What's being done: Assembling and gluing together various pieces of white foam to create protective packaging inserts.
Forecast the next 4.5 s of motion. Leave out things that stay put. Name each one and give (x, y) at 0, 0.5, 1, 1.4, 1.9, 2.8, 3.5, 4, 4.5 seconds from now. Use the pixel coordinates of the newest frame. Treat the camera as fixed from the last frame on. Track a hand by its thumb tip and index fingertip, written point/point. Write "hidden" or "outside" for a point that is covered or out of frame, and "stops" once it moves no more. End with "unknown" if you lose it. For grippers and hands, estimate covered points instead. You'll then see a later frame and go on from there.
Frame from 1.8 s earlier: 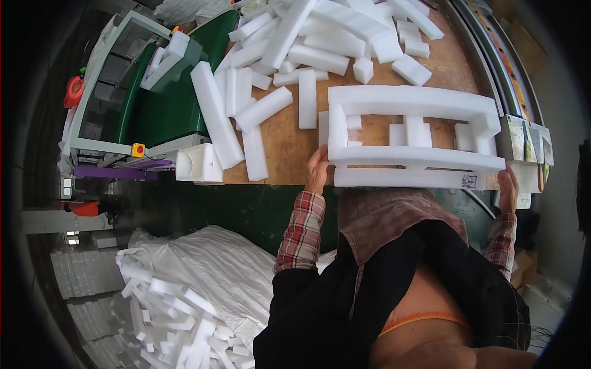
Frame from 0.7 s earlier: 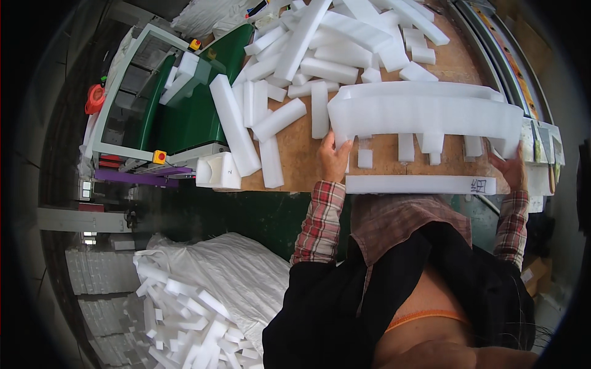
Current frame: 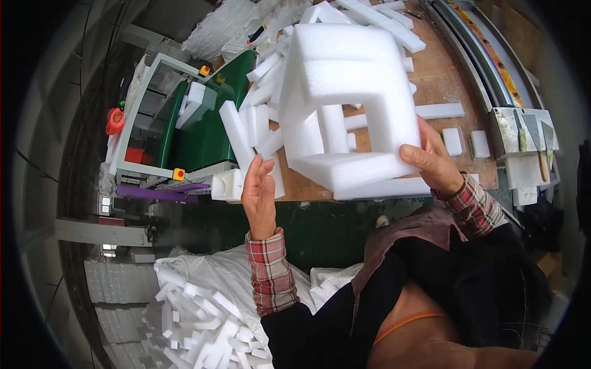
assembled white foam frame: (349, 106) (313, 144) (314, 222) (254, 205) (349, 132) (343, 186) (348, 153) (339, 142) (339, 139)
left hand: (279, 180)/(262, 162) (365, 221)/(336, 199) (221, 204)/(248, 186) (246, 225)/(248, 198) (293, 182)/(283, 157) (314, 186)/(281, 160) (313, 186)/(276, 169) (340, 193)/(326, 184) (347, 180)/(336, 176)
right hand: (401, 154)/(388, 113) (368, 179)/(364, 125) (385, 241)/(364, 177) (392, 228)/(359, 187) (402, 80)/(384, 68) (354, 167)/(335, 134) (391, 190)/(373, 165) (380, 192)/(366, 166) (378, 183)/(364, 154)

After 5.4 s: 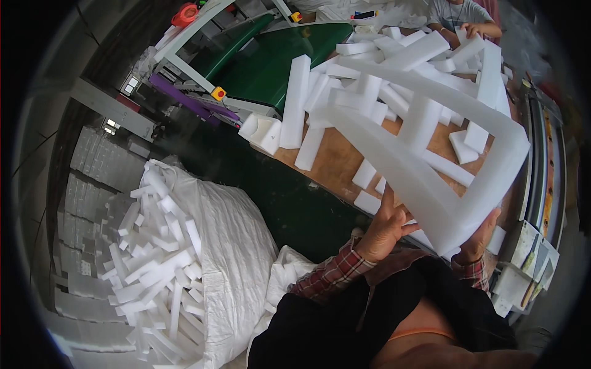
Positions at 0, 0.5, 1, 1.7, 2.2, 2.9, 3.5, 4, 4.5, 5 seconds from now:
assembled white foam frame: (429, 148) (273, 59) (259, 56) stops
short thick white foam bar: (331, 118) (331, 118) (331, 118) (331, 118) (339, 120) (349, 146) stops
narrow white foam strip: (373, 130) (373, 130) (373, 130) (373, 130) (376, 124) (381, 176) (385, 163) stops
left hand: (398, 206)/(405, 178) (283, 99)/(282, 85) (252, 68)/(254, 69) (292, 116)/(291, 104) (324, 136)/(326, 118) (339, 165)/(337, 147) (334, 174)/(333, 153) (351, 168)/(352, 145) (381, 186)/(393, 171) (380, 191)/(388, 172)
right hand: (482, 205)/(472, 197) (357, 128)/(354, 123) (321, 149)/(324, 142) (385, 138)/(390, 135) (363, 141)/(380, 126) (372, 196)/(388, 191) (384, 179)/(399, 170) (386, 188)/(398, 184) (419, 221)/(423, 215) (463, 201)/(466, 195)

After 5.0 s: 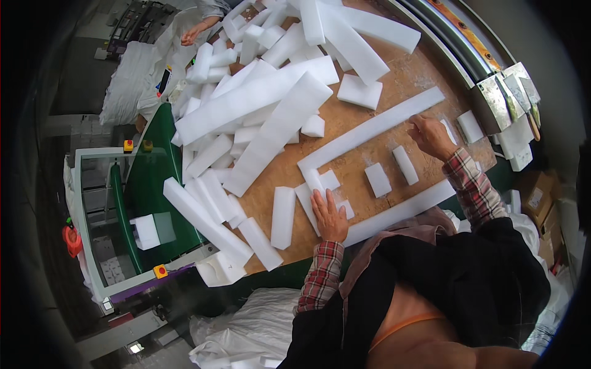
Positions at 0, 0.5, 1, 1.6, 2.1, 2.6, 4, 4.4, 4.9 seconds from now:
medium white foam block: (312, 20) (312, 20) (312, 20) (297, 25) (312, 52) (376, 131) (404, 179) (394, 170) (386, 161)
medium white foam block: (210, 155) (210, 155) (210, 155) (210, 155) (210, 155) (220, 151) (333, 214) (344, 211) (344, 212)
long flat white foam plank: (277, 134) (277, 134) (277, 134) (277, 134) (277, 146) (289, 171) stops
left hand: (341, 211)/(329, 193) (345, 211)/(336, 194) (349, 210)/(340, 194) (349, 208)/(339, 193) (259, 188)/(242, 177) (212, 170)/(201, 153) (336, 229)/(331, 210) (348, 224)/(342, 206) (348, 223)/(345, 209)
right hand: (412, 139)/(408, 130) (371, 65)/(375, 55) (384, 63)/(375, 44) (272, 46)/(267, 33) (347, 61)/(320, 38) (389, 178)/(382, 157) (410, 214)/(406, 190) (403, 198)/(399, 175) (389, 181)/(392, 159)

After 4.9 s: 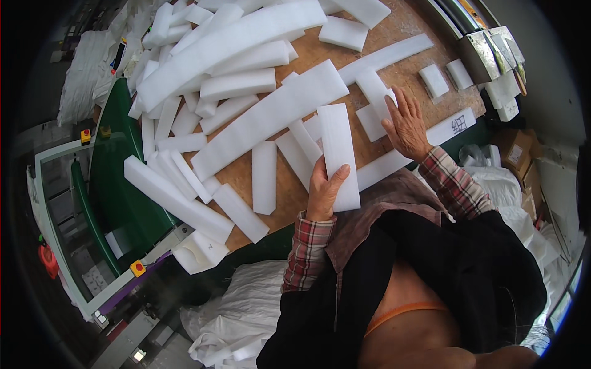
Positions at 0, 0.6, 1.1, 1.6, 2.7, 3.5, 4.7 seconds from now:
medium white foam block: (338, 157) (378, 128) (445, 84) (458, 85) (449, 73) stops
long thick white foam plank: (177, 200) (177, 200) (177, 200) (177, 200) (177, 200) (166, 198) (207, 126)
long flat white foam plank: (270, 118) (270, 118) (270, 118) (270, 118) (270, 118) (221, 115) (263, 122)
left hand: (346, 168)/(337, 155) (384, 133)/(370, 128) (458, 135)/(443, 117) (402, 123)/(388, 97) (416, 126)/(398, 97) (225, 206)/(198, 215) (300, 221)/(251, 220)
right hand: (383, 122)/(384, 98) (424, 132)/(422, 107) (447, 129)/(460, 99) (463, 117)/(466, 90) (447, 80)/(446, 59) (313, 81)/(273, 68) (348, 5)/(353, 4)

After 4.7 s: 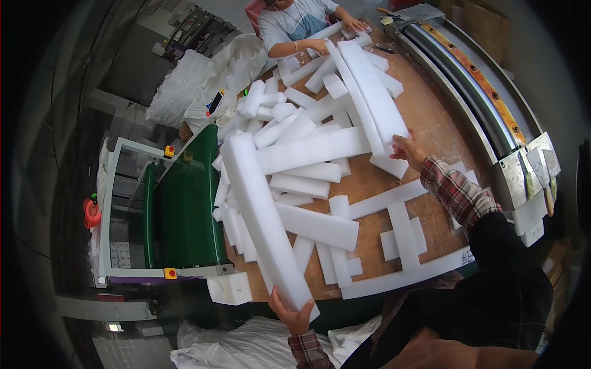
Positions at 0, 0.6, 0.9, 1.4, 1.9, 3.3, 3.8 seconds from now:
long thick white foam plank: (266, 221) (237, 242) (225, 251) (360, 203) (456, 135) (450, 121) (447, 129)
long thin white foam plank: (358, 100) (346, 102) (271, 153) (272, 163) stops
long wide white foam plank: (377, 92) (364, 83) (359, 91) stops
right hand: (399, 132)/(407, 127) (381, 144)/(377, 142) (308, 201)/(312, 190) (423, 131)/(389, 92) (508, 134)/(495, 108) (481, 73)/(469, 81) (494, 115)/(478, 91)

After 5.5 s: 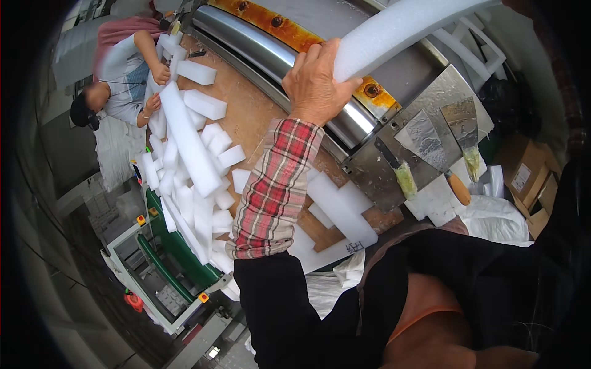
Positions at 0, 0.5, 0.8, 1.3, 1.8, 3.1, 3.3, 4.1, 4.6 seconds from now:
long thick white foam plank: (406, 23) (417, 26) (414, 34) (307, 116) (254, 189) (358, 128) (302, 237) (298, 135) (341, 144)
left hand: (356, 80)/(339, 44) (370, 72)/(354, 37) (364, 80)/(345, 47) (264, 183)/(247, 163) (239, 238)/(219, 226) (306, 169)/(276, 154) (280, 264)/(260, 260) (263, 238)/(245, 223) (254, 271)/(247, 260)

